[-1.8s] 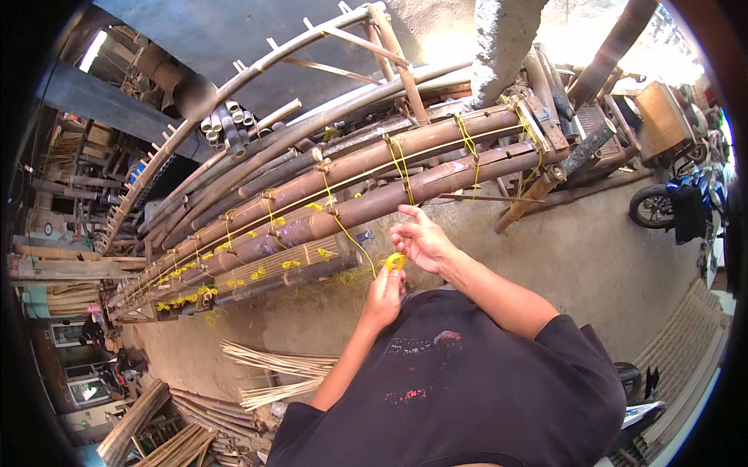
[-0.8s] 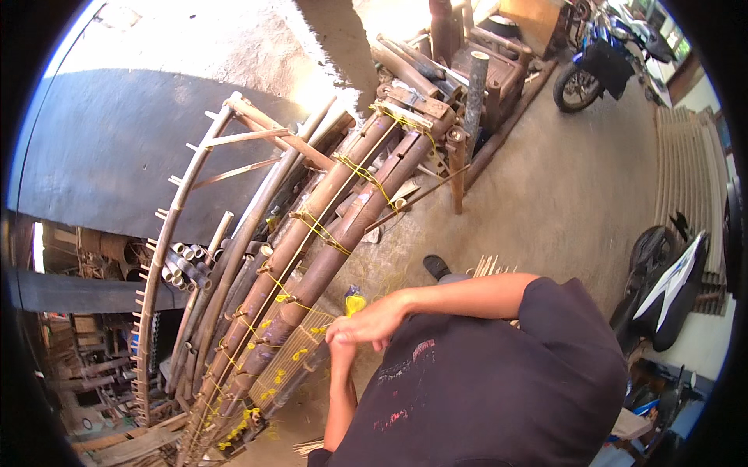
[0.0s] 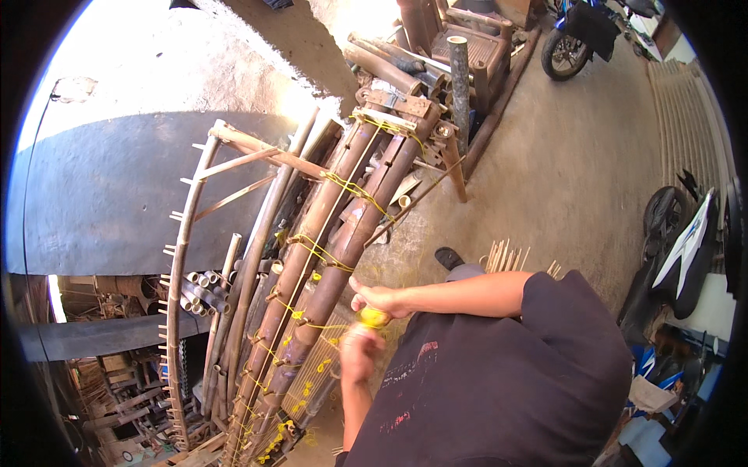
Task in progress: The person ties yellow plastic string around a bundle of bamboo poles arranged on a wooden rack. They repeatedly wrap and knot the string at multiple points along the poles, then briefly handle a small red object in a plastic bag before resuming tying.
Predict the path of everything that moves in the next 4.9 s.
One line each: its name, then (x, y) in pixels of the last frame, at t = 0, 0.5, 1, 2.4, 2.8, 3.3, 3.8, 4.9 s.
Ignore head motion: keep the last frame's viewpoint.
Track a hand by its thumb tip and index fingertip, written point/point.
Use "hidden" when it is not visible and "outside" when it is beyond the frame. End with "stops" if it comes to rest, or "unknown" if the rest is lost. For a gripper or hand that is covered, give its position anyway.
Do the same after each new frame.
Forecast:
yellow string coil: (373, 316) (384, 290) hidden hidden hidden hidden (378, 277) (378, 277)
left hand: (360, 330)/(368, 335) (364, 306)/(352, 296) unknown
right hand: (345, 293)/(355, 321) (381, 306)/(374, 289) (415, 288)/(403, 277) (308, 321)/(313, 311) (304, 320)/(308, 309) (303, 325)/(310, 313) (279, 396)/(282, 387) (180, 316)/(177, 311)

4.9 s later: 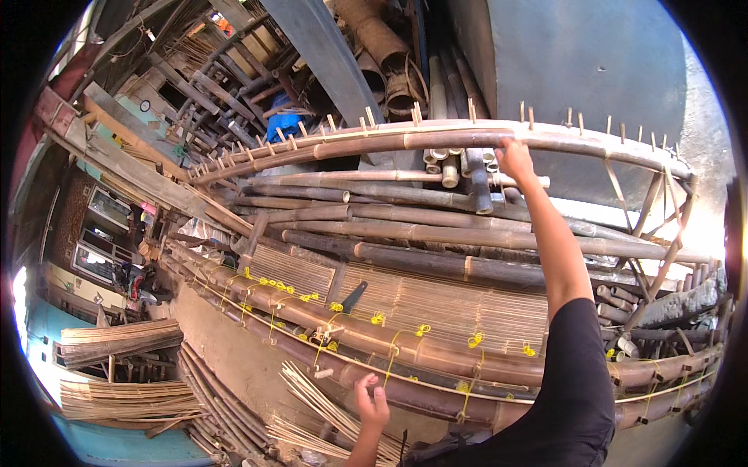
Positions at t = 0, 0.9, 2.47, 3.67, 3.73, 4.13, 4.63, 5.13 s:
yellow string coil: (679, 388) (679, 388) (679, 388) (679, 388) (679, 388) (675, 371) hidden (637, 452)
long thin bamboo strip: hidden (380, 107) (387, 149) hidden hidden hidden hidden hidden
left hand: (379, 387)/(373, 378) (383, 391)/(376, 385) (385, 393)/(377, 380) outside outside (625, 461)/(624, 458) unknown
right hand: (499, 153)/(502, 145) (483, 119)/(487, 111) (460, 174)/(465, 172) outside/(643, 456) (652, 453)/(660, 436) (674, 376)/(672, 373) unknown

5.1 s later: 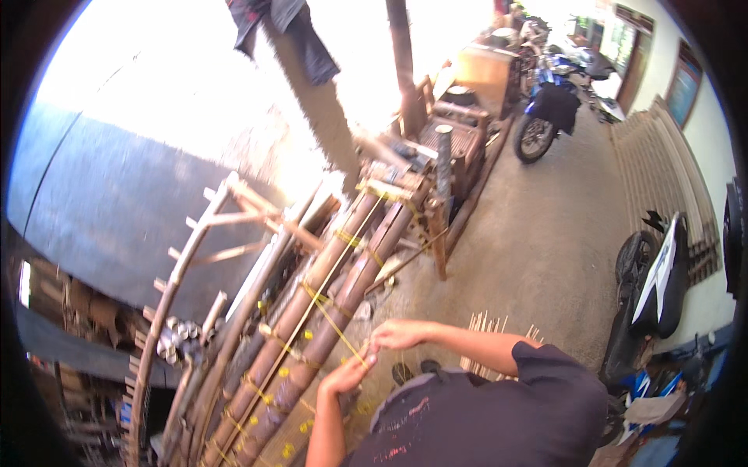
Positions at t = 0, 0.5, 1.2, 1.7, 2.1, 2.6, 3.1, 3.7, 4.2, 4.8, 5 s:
yellow string coil: (360, 358) (349, 350) (352, 364) (347, 356) (343, 369) (333, 361) (317, 355) (334, 369) (333, 365) (354, 336) (335, 322)
left hand: (372, 358)/(364, 339) (354, 333)/(368, 324) (364, 347)/(359, 331) (355, 344)/(358, 331) (348, 350)/(374, 345) (334, 346)/(357, 337) (316, 337)/(320, 318) (354, 356)/(360, 342) (347, 349)/(377, 357) (351, 332)/(360, 334) (333, 337)/(337, 327)
right hand: (377, 341)/(375, 348) (397, 363)/(405, 370) (393, 342)/(396, 350) (396, 362)/(400, 368) (393, 342)/(395, 349) (397, 367)/(399, 375) (361, 361)/(364, 362) (358, 341)/(363, 348) (353, 353)/(346, 355) (360, 323)/(341, 320) (356, 317)/(355, 310)

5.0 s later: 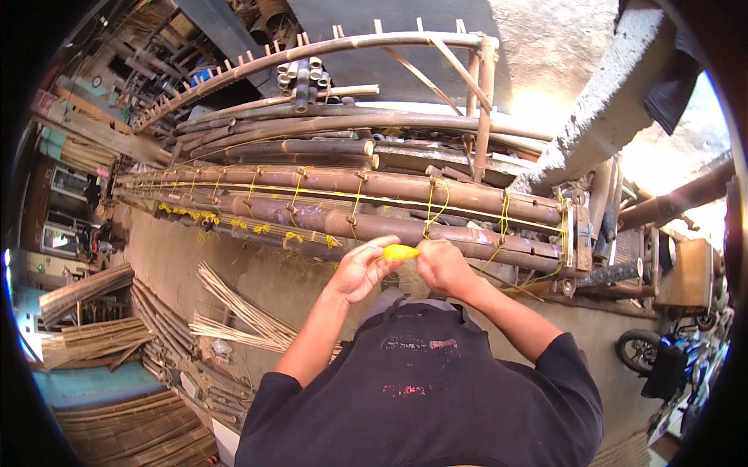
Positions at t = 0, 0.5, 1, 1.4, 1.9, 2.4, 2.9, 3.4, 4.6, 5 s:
yellow string coil: (400, 252) (397, 229) (425, 228) (421, 208) (447, 247) (437, 187) hidden hidden hidden hidden
left hand: (384, 250)/(398, 246) (404, 231)/(416, 230) (421, 242)/(428, 247) (414, 221)/(422, 224) (421, 240)/(422, 249) (422, 205)/(416, 218) (425, 222)/(418, 227) (498, 225)/(509, 222) (410, 285)/(428, 267) (362, 310)/(378, 299)
right hand: (417, 264)/(424, 259) (424, 231)/(417, 230) (471, 196)/(455, 202) (419, 210)/(423, 202) (450, 197)/(422, 215) (449, 201)/(424, 217) (430, 199)/(426, 202) (420, 404)/(425, 406) outside outside

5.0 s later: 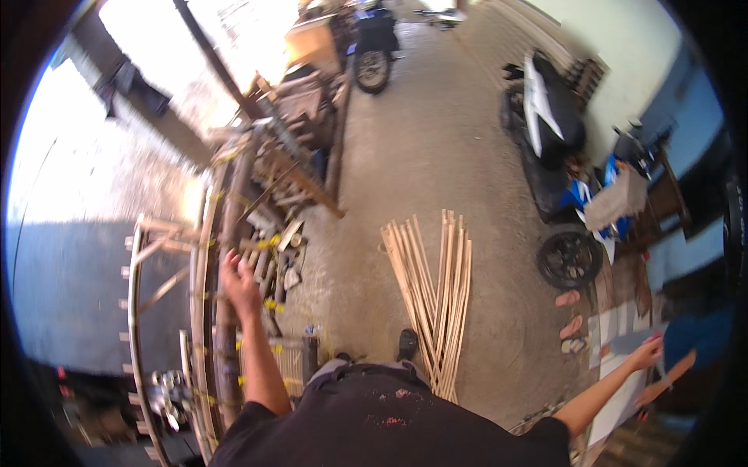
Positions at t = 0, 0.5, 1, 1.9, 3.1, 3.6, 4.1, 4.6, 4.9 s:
clear plastic bag of red bands: (656, 342) (194, 348) (155, 408) (160, 403) (165, 414) (170, 412) (160, 416) stops
left hand: (246, 260)/(238, 249) (258, 344)/(264, 333) (215, 396)/(211, 391) (218, 393)/(216, 391) (204, 405)/(208, 393) (206, 403)/(209, 396) (208, 401)/(210, 397) stops
right hand: (661, 340)/(657, 338) (280, 345)/(272, 322) (216, 393)/(211, 386) (215, 382)/(213, 376) (210, 382)/(209, 378) (214, 382)/(212, 382) (207, 398)/(203, 393) stops

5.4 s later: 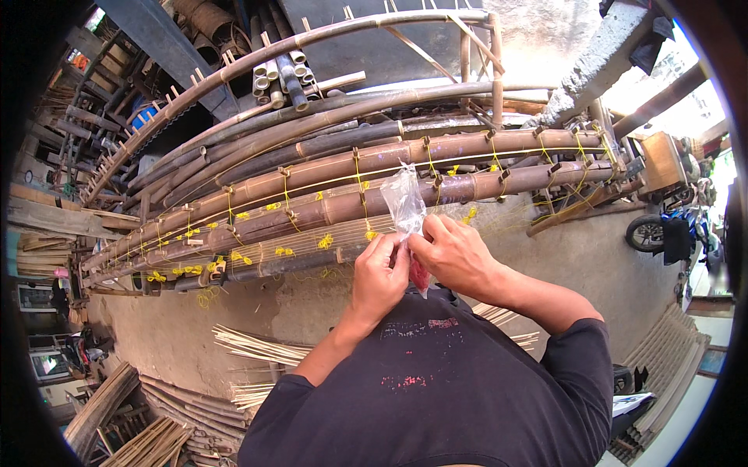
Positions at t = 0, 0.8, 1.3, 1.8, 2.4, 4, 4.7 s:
clear plastic bag of red bands: (409, 226) (422, 213) (424, 220) (416, 220) (419, 227) (408, 219) (402, 249)
small bunch of red bands: hidden hidden hidden hidden hidden (426, 215) (433, 231)
left hand: (406, 245)/(406, 237) (415, 251)/(397, 216) (427, 257)/(427, 236) (424, 259)/(419, 239) (420, 256)/(420, 237) (387, 231)/(403, 226) (397, 266)/(401, 256)
right hand: (424, 255)/(424, 245) (431, 248)/(426, 237) (433, 239)/(426, 230) (424, 247)/(419, 238) (429, 237)/(427, 228) (432, 216)/(434, 225) (441, 225)/(441, 233)

